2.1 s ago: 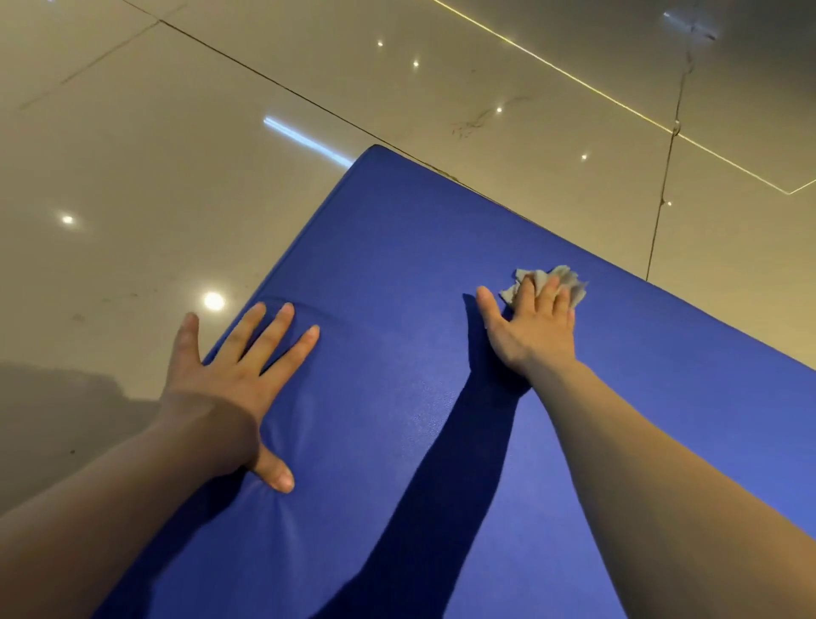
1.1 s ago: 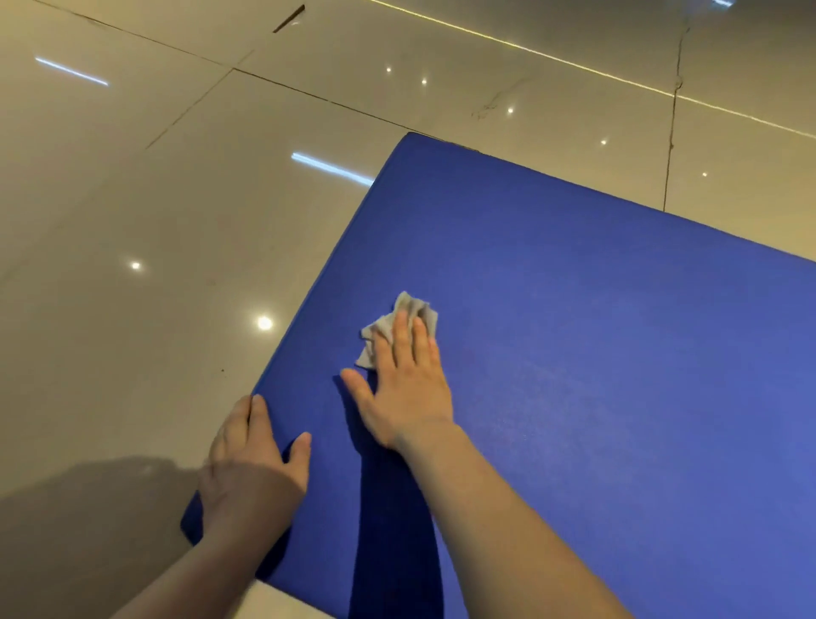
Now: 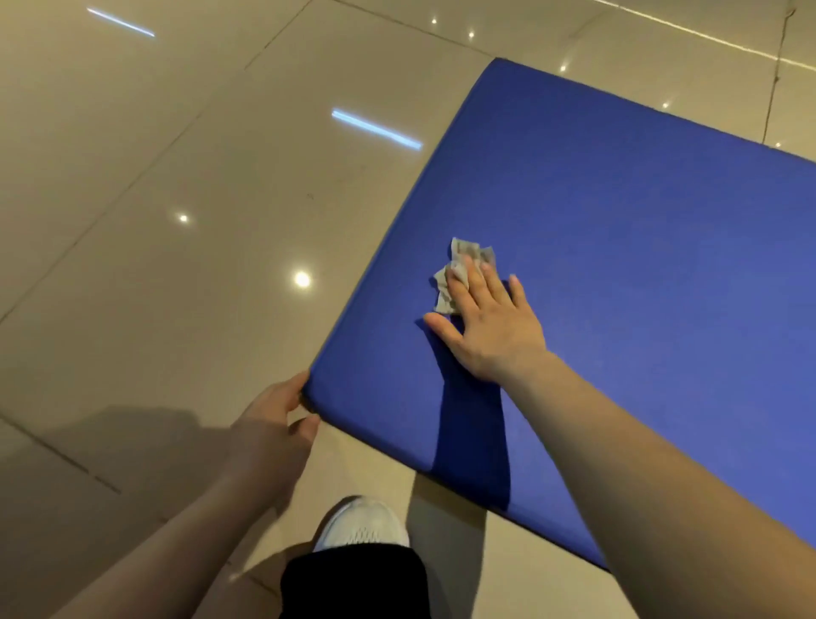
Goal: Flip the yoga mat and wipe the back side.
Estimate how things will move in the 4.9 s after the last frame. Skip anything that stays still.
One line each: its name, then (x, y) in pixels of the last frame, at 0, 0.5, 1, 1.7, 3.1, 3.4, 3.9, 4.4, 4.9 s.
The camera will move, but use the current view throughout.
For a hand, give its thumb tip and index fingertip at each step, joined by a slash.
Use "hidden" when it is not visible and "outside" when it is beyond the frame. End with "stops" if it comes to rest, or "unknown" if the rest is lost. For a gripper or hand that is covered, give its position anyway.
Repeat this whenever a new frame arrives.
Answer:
crumpled white wet wipe: (462, 271) (452, 406) (495, 439) (506, 369) (573, 293) (608, 266) (710, 232) (620, 161) (538, 127)
left hand: (308, 419)/(303, 373) (309, 416)/(306, 370) (418, 442)/(415, 392) (424, 450)/(413, 405) (457, 407)/(428, 375) (472, 359)/(442, 315) (517, 269)/(488, 213) (523, 288)/(464, 258) (528, 279)/(473, 234)
right hand: (421, 312)/(451, 266) (428, 462)/(439, 428) (454, 496)/(466, 445) (484, 418)/(484, 372) (555, 320)/(550, 283) (568, 275)/(571, 260) (670, 240)/(688, 228) (595, 182)/(603, 159) (510, 147)/(522, 121)

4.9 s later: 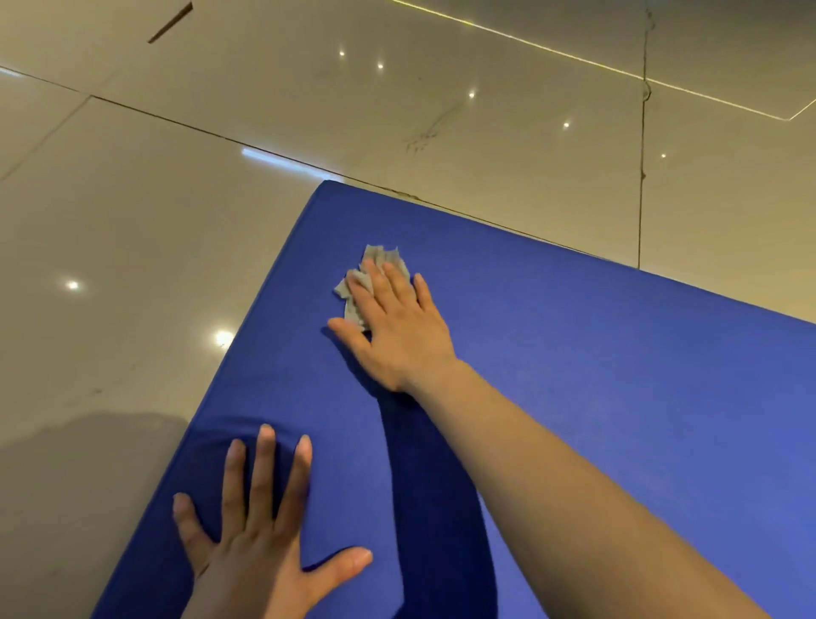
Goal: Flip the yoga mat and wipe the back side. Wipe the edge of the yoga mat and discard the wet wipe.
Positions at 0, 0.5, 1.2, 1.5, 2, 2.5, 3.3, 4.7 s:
blue yoga mat: (459, 447) (459, 447) (459, 447) (463, 435) (507, 444) (596, 525) (699, 562) hidden
crumpled white wet wipe: (371, 279) (390, 242) (513, 240) (508, 232) (576, 220) (770, 499) outside hidden
left hand: (364, 523)/(303, 430) (361, 523)/(299, 432) (363, 520)/(300, 430) (364, 529)/(305, 442) (374, 550)/(296, 418) outside outside unknown
right hand: (332, 317)/(354, 267) (345, 272)/(382, 229) (470, 268)/(503, 224) (465, 268)/(515, 232) (539, 262)/(586, 216) (758, 555)/(762, 467) outside unknown

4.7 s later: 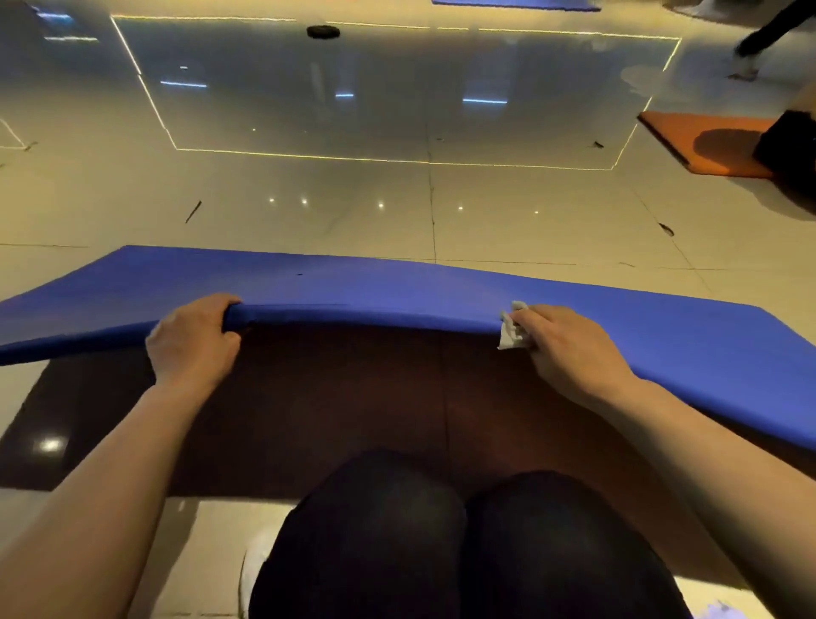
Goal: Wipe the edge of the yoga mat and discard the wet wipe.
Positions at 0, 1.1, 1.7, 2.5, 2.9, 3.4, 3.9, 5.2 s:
blue yoga mat: (408, 294) (351, 276) (207, 345) (365, 329) (372, 322) (336, 264) outside outside
crumpled white wet wipe: (515, 328) (505, 343) (315, 379) (550, 360) (556, 334) (513, 267) (405, 131) (247, 114)
left hand: (231, 332)/(231, 295) (184, 309)/(180, 282) (188, 442)/(176, 410) (385, 430)/(391, 385) (393, 414)/(395, 385) (530, 189)/(456, 183) (358, 322)/(337, 246) (242, 498)/(181, 406)
right hand: (537, 336)/(519, 320) (540, 364)/(494, 320) (317, 411)/(326, 383) (535, 371)/(553, 366) (534, 337)/(545, 346) (484, 284)/(520, 283) (389, 226)/(374, 111) (241, 164)/(226, 120)

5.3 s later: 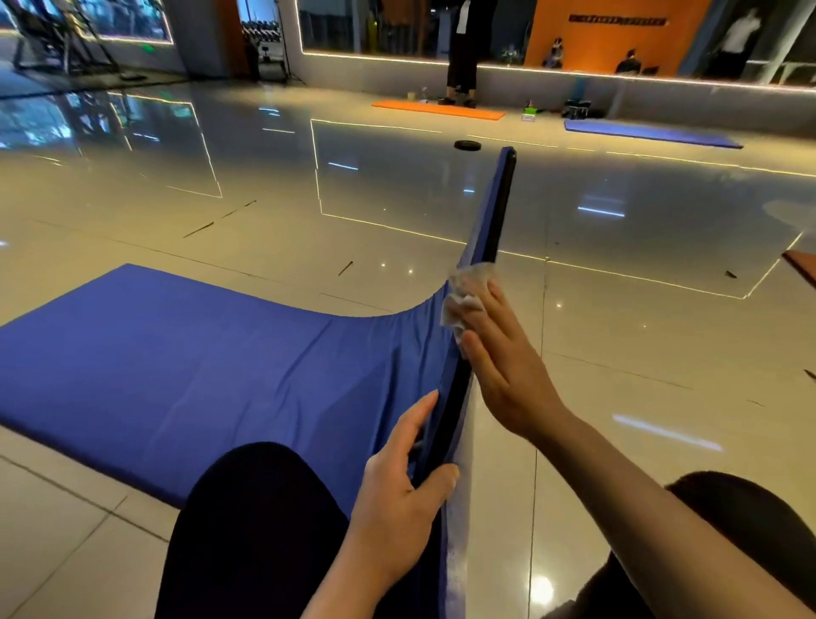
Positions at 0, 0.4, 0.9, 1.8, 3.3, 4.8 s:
blue yoga mat: (261, 376) (268, 373) (275, 381) (292, 374) (270, 374) (256, 366)
crumpled white wet wipe: (467, 295) (502, 179) (511, 196) (551, 208) (453, 365) (512, 316)
left hand: (451, 462)/(444, 392) (443, 530)/(431, 439) (448, 530)/(447, 449) (473, 527)/(471, 448) (439, 401)/(427, 335) (468, 402)/(440, 325)
right hand: (463, 328)/(451, 290) (497, 203)/(484, 179) (507, 210)/(492, 204) (520, 230)/(529, 208) (451, 412)/(429, 365) (531, 314)/(498, 295)

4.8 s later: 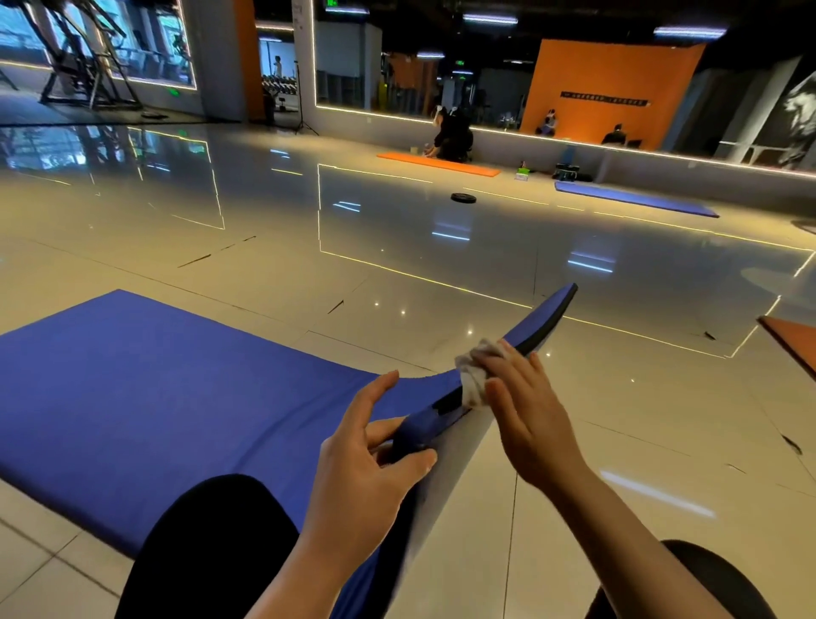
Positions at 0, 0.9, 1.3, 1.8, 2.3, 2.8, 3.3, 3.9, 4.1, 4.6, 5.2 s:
blue yoga mat: (223, 408) (215, 418) (215, 417) (428, 385) (486, 422) (482, 427) (435, 406) (446, 393) (443, 388) (448, 392) (435, 385)
crumpled white wet wipe: (478, 371) (412, 370) (464, 352) (781, 239) outside outside (659, 347) (631, 347) (685, 355) (671, 352) outside
left hand: (431, 455)/(407, 377) (418, 422)/(375, 342) (425, 449)/(371, 374) (438, 315)/(431, 279) (576, 352)/(585, 326) (558, 381)/(579, 324) (523, 395)/(561, 323) (517, 396)/(554, 333) (519, 397)/(550, 333) (519, 397)/(559, 331) (543, 399)/(548, 323)
right hand: (494, 371)/(467, 350) (419, 411)/(393, 376) (456, 378)/(460, 351) (740, 234)/(739, 244) outside outside (661, 372)/(632, 340) (609, 370)/(609, 348) (681, 376)/(667, 359) (663, 369)/(637, 356) outside/(793, 373)

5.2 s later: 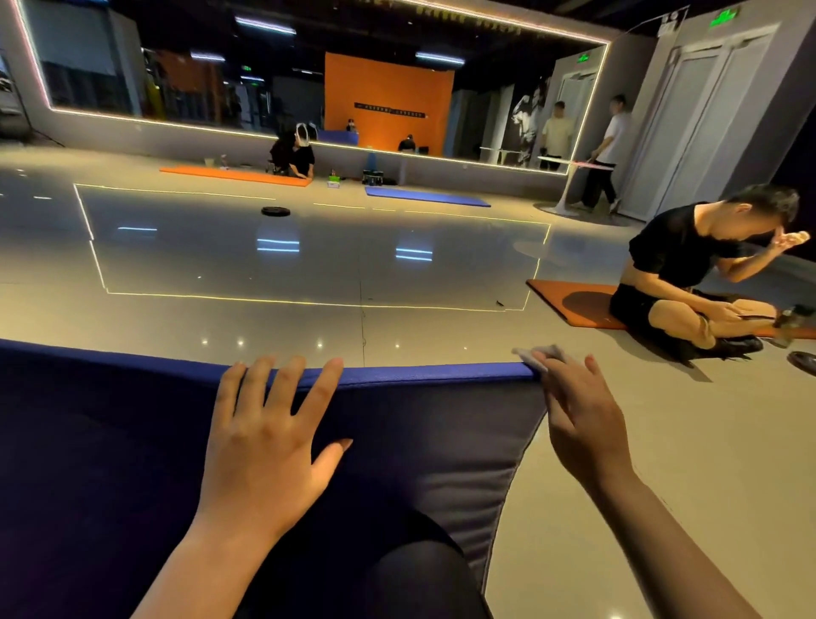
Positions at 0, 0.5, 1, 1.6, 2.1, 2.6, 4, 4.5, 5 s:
blue yoga mat: (191, 485) (185, 488) (187, 504) (169, 507) (184, 504) (205, 479) (249, 498) (261, 479) (260, 479)
crumpled white wet wipe: (541, 359) (413, 380) (439, 371) (452, 363) (361, 364) (508, 356) (341, 364) (399, 348) (460, 345)
left hand: (335, 446)/(321, 365) (327, 433)/(319, 372) (334, 446)/(321, 374) (326, 444)/(322, 372) (178, 414)/(195, 352) (359, 408)/(370, 354) (214, 466)/(206, 358) (212, 455)/(220, 351) (240, 430)/(225, 346)
right hand: (543, 367)/(521, 354) (428, 417)/(401, 383) (435, 393)/(419, 377) (455, 385)/(440, 371) (363, 390)/(355, 374) (512, 374)/(502, 353) (336, 375)/(344, 342) (387, 349)/(394, 349) (468, 332)/(476, 333)

